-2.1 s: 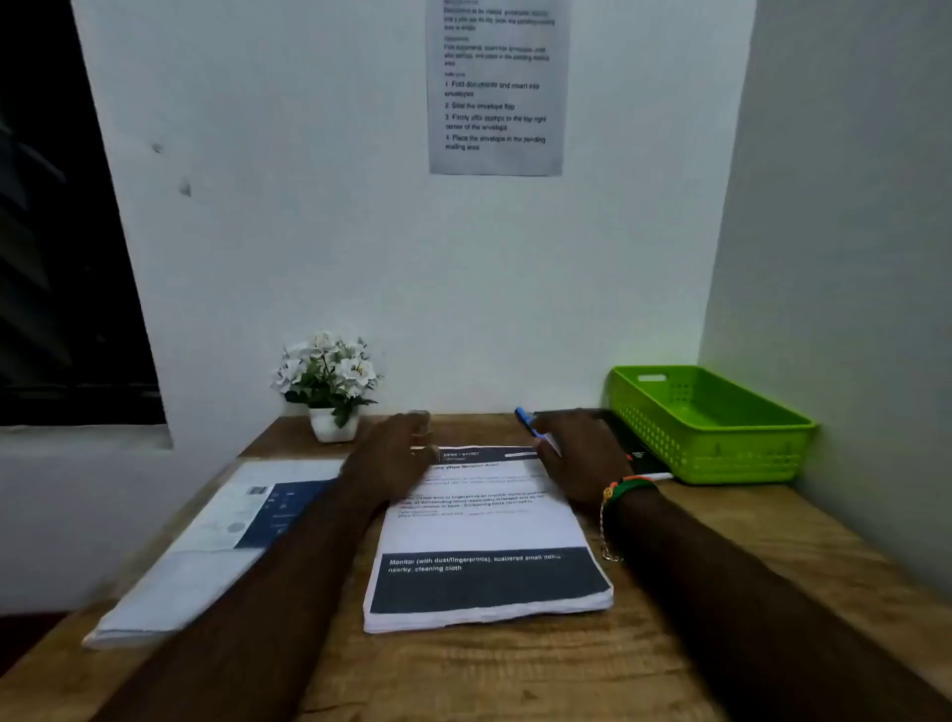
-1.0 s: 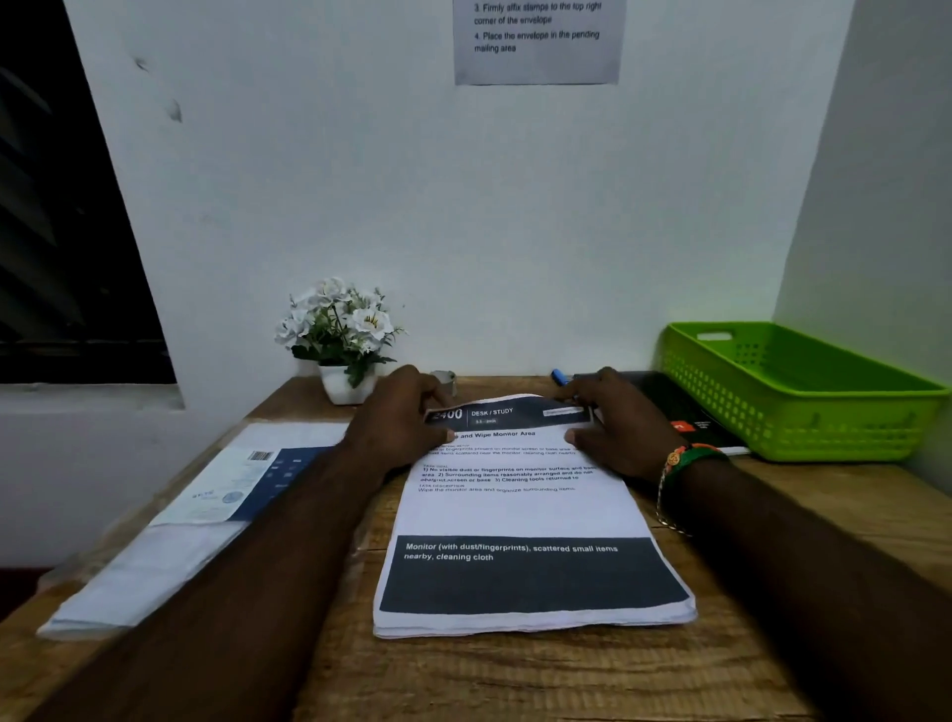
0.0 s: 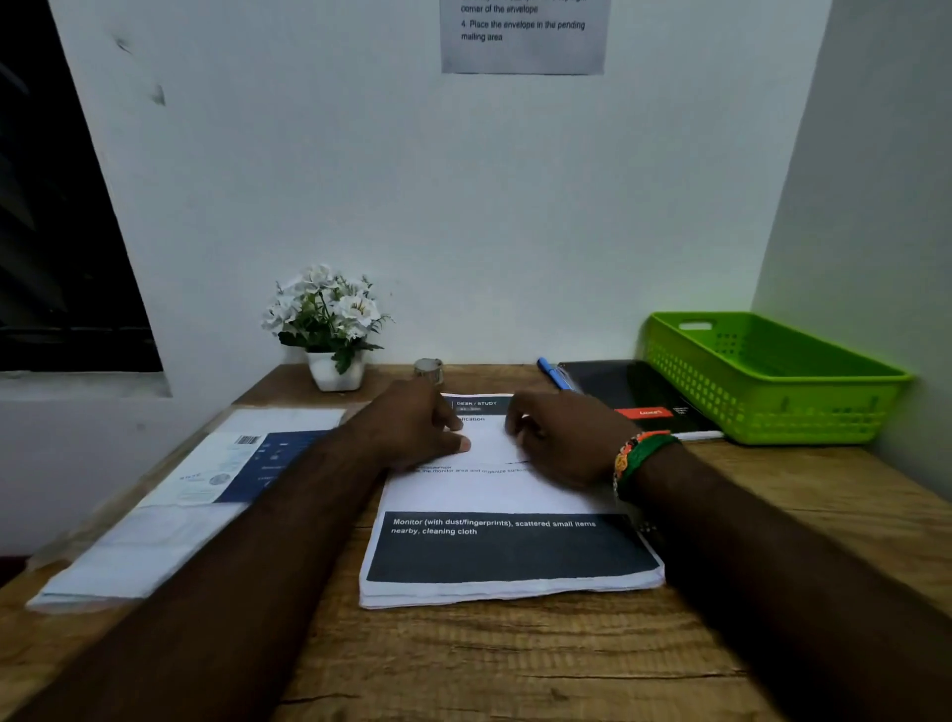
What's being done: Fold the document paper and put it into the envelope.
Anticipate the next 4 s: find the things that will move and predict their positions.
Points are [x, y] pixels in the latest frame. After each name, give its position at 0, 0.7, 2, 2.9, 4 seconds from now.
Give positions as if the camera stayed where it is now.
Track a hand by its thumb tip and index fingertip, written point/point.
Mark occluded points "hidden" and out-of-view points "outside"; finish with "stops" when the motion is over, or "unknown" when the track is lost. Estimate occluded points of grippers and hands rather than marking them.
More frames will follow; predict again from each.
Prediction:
white printed document sheet with dark bands: [503, 499] [505, 494] [518, 494] [524, 480] [507, 466]
left hand: [468, 443]/[458, 425] [496, 440]/[498, 421] [511, 448]/[494, 414] [441, 401]/[434, 406] [469, 437]/[453, 435]
right hand: [529, 432]/[512, 431] [534, 438]/[525, 430] [515, 434]/[517, 421] [543, 397]/[557, 409] [584, 434]/[578, 432]

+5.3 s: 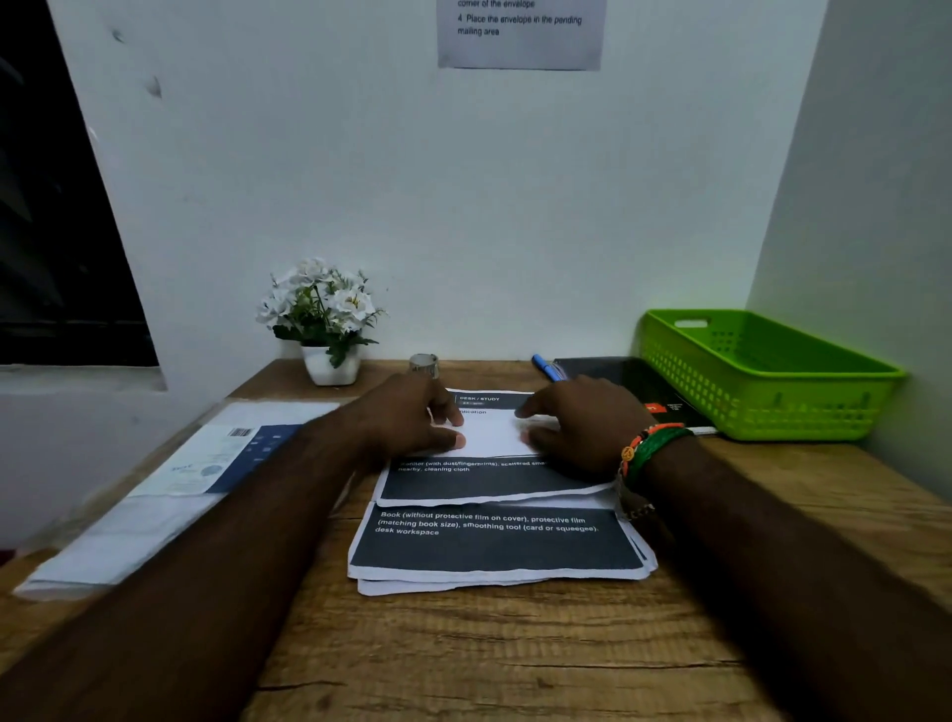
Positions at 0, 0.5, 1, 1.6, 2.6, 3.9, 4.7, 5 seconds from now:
white printed document sheet with dark bands: [494, 456] [498, 455] [499, 453] [501, 455] [495, 432] [478, 449] [489, 448] [500, 449]
left hand: [461, 438]/[459, 423] [475, 435]/[468, 427] [475, 429]/[450, 408] [500, 413]/[481, 403] [433, 372]/[429, 377] [463, 447]/[463, 433] [460, 447]/[462, 432] [487, 446]/[487, 426]
right hand: [524, 429]/[517, 409] [519, 432]/[513, 423] [521, 432]/[514, 422] [519, 407]/[516, 405] [568, 382]/[578, 392] [489, 451]/[483, 421] [526, 431]/[515, 424] [526, 442]/[521, 437]

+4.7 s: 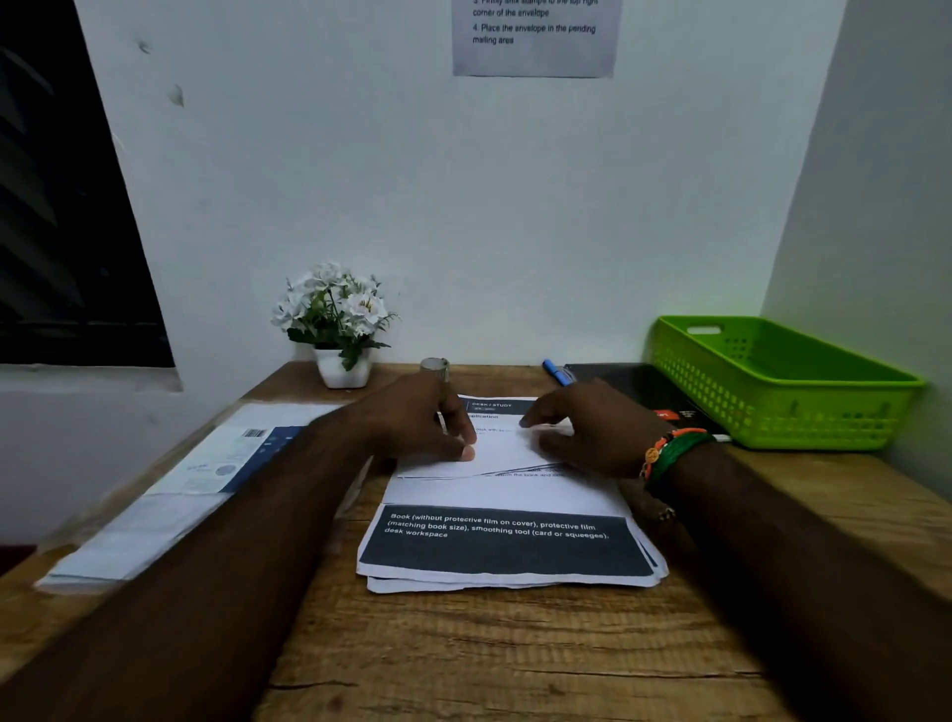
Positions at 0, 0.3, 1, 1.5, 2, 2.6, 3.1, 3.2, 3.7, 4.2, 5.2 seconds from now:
white printed document sheet with dark bands: [500, 453] [510, 454] [504, 454] [503, 446] [506, 432] [516, 426] [508, 419] [508, 421] [515, 442] [515, 453] [518, 450]
left hand: [470, 451]/[472, 436] [497, 451]/[498, 430] [478, 452]/[447, 431] [483, 453]/[460, 422] [494, 387]/[481, 399] [479, 385]/[469, 401] [449, 376]/[444, 390] [450, 382]/[443, 395] [438, 412]/[449, 406] [466, 440]/[468, 430] [108, 503]/[184, 499]
right hand: [537, 436]/[526, 428] [536, 447]/[531, 442] [535, 449]/[531, 440] [524, 435]/[524, 414] [525, 391]/[537, 403] [545, 385]/[561, 402] [581, 386]/[600, 406] [584, 390]/[601, 411] [598, 411]/[606, 419] [562, 421]/[558, 418] [254, 572]/[220, 539]

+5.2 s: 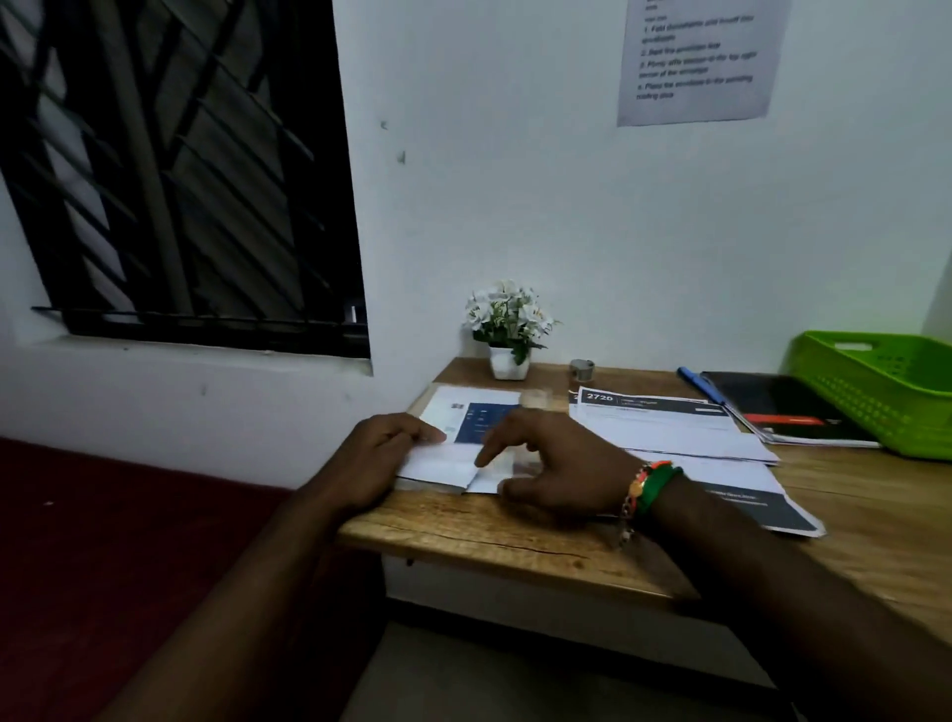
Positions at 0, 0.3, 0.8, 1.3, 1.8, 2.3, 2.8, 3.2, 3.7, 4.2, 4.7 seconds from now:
long white envelope: [443, 457] [443, 457] [434, 448] [437, 439] [456, 400] [562, 366] [645, 378] [631, 395] [633, 388] [635, 395] [636, 401]
left hand: [406, 436]/[442, 441] [405, 423]/[441, 440] [415, 465]/[444, 438] [420, 466]/[436, 439] [422, 389]/[422, 373] [594, 253]/[604, 224] [674, 416]/[670, 306] [651, 436]/[659, 337] [662, 423]/[671, 325] [668, 440]/[692, 336] [671, 442]/[687, 350]
right hand: [505, 488]/[482, 464] [464, 479]/[448, 470] [460, 438]/[452, 448] [465, 428]/[457, 437] [486, 371]/[478, 385] [653, 288]/[655, 230] [714, 365]/[690, 356] [705, 380]/[697, 370] [712, 377]/[711, 376] [716, 403]/[701, 390] [703, 403]/[698, 391]

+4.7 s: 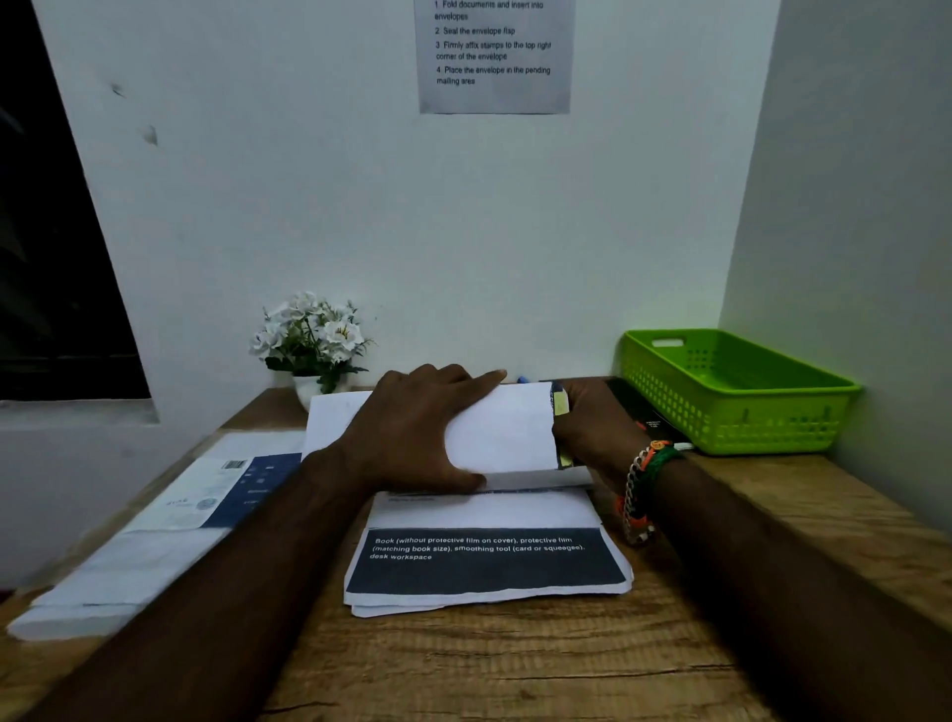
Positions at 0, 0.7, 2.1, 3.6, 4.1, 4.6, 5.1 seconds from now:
white printed document sheet with dark bands: [506, 481] [506, 481] [568, 366] [529, 406] hidden hidden hidden
long white envelope: [449, 432] [435, 422] [374, 406] [415, 421] [436, 429] stops
left hand: [484, 480]/[498, 366] [464, 471]/[471, 373] [410, 461]/[400, 354] [462, 463]/[448, 364] [487, 475]/[475, 373] [485, 465]/[470, 363] [487, 466]/[476, 364]
right hand: [522, 425]/[518, 411] [532, 409]/[532, 415] [619, 369]/[627, 366] [564, 377]/[557, 382] [530, 374]/[509, 377] [543, 403]/[550, 397] [536, 388]/[541, 396]

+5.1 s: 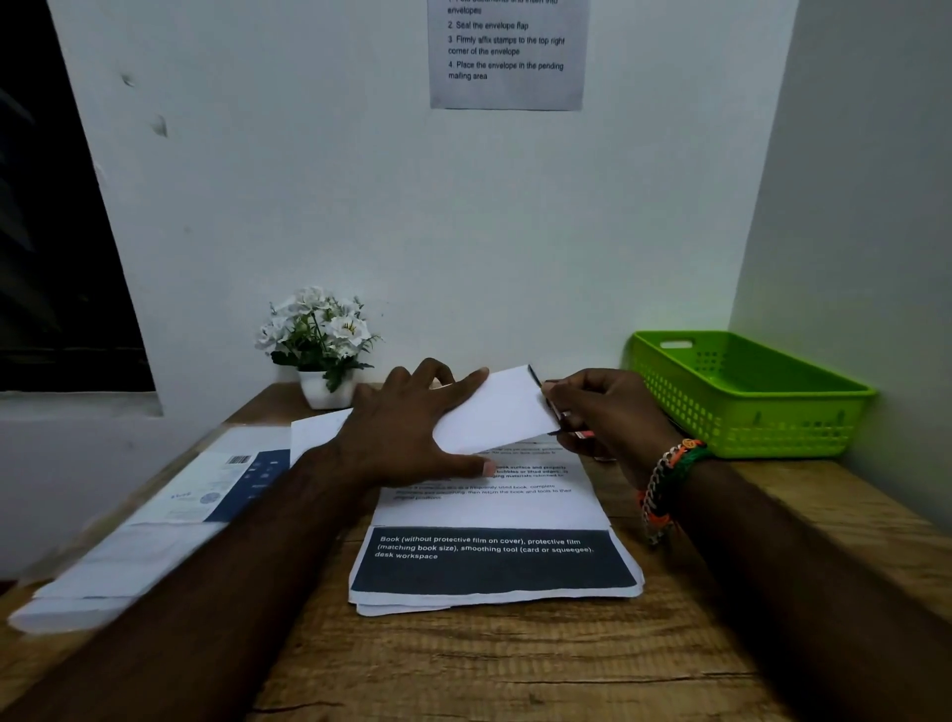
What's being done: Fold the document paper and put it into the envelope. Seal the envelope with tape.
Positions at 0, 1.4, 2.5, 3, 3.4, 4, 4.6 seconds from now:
long white envelope: [440, 423] [510, 388] [420, 339] [445, 364] [475, 448] [460, 467] [461, 465]
left hand: [494, 465]/[484, 362] [525, 400]/[533, 366] [345, 275]/[335, 262] [337, 312]/[328, 304] [368, 442]/[340, 454] [359, 475]/[333, 438] [427, 391]/[438, 360]
right hand: [545, 386]/[550, 395] [552, 351]/[553, 364] [517, 418]/[516, 418] [543, 397]/[549, 385] [563, 433]/[565, 415] [535, 452]/[545, 434] [527, 457]/[535, 452]

